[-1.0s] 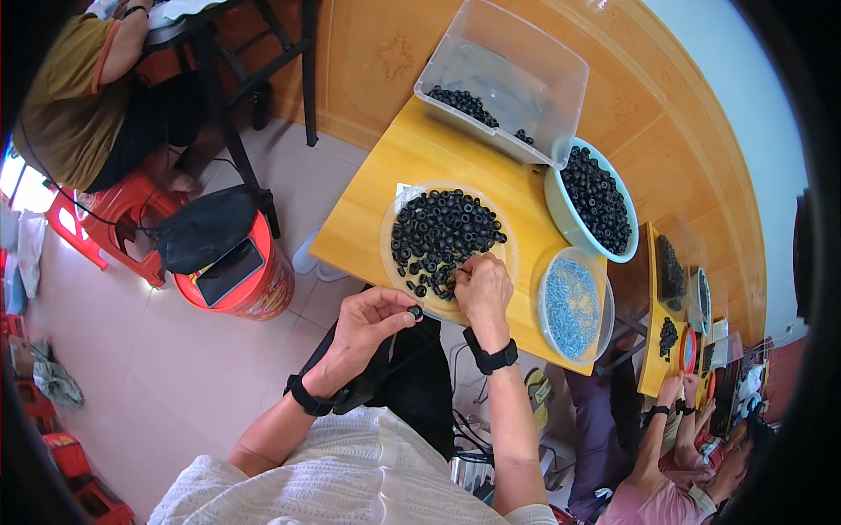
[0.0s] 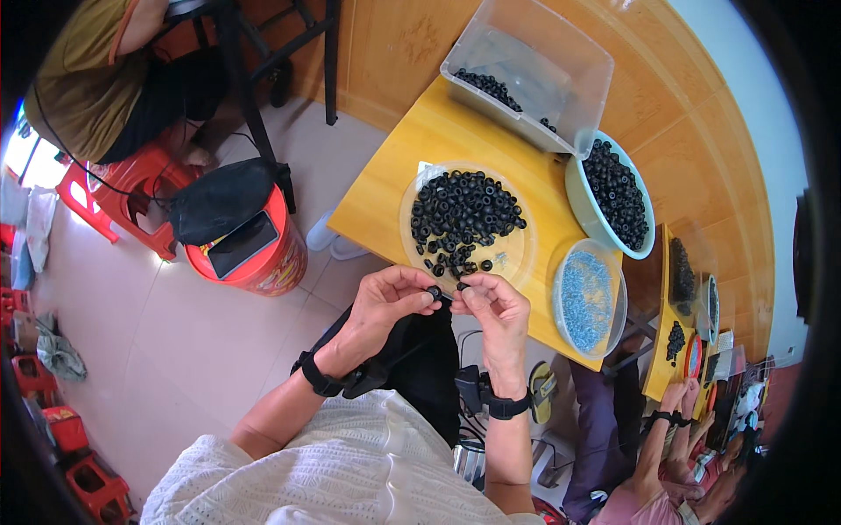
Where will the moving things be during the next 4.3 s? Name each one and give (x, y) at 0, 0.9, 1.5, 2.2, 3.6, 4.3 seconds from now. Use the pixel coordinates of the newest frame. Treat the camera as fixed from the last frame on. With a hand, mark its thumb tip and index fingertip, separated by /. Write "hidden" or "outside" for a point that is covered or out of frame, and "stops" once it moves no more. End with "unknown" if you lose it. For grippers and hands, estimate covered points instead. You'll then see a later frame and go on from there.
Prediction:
left hand: (427, 297)/(431, 284) (430, 299)/(435, 285) (435, 308)/(438, 293) (437, 300)/(436, 289) (438, 309)/(447, 317) (435, 305)/(443, 303)
right hand: (466, 291)/(464, 281) (462, 305)/(465, 292) (455, 303)/(452, 298) (460, 293)/(463, 279) (439, 317)/(449, 311) (609, 218)/(612, 206)

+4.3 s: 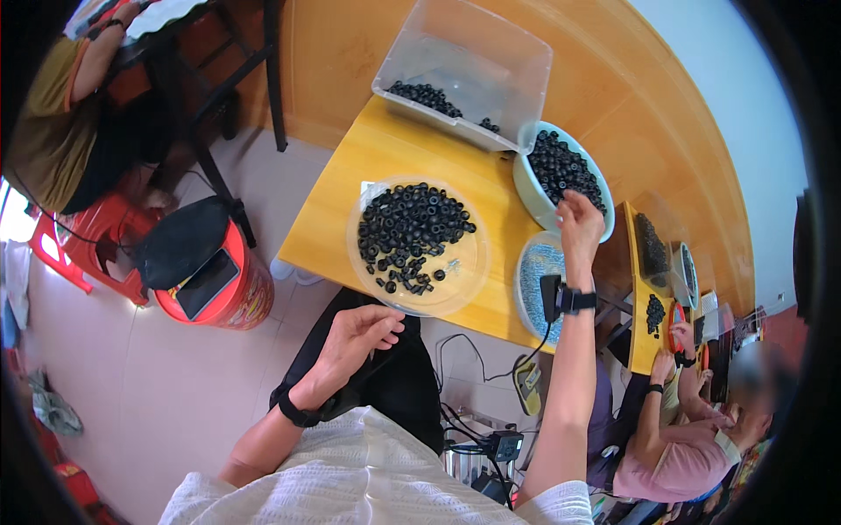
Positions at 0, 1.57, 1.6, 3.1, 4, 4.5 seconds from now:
small black plastic wheel: hidden (432, 297) (432, 297) (396, 317) (400, 317) (407, 325)
left hand: (393, 321)/(402, 317) (403, 309)/(407, 299) (403, 310)/(407, 299) (386, 309)/(393, 306) (391, 316)/(401, 320) (398, 320)/(409, 328)
right hand: (563, 207)/(565, 194) (445, 287)/(447, 280) (443, 289)/(446, 282) (456, 253)/(450, 248) (405, 328)/(404, 311) (414, 332)/(413, 318)

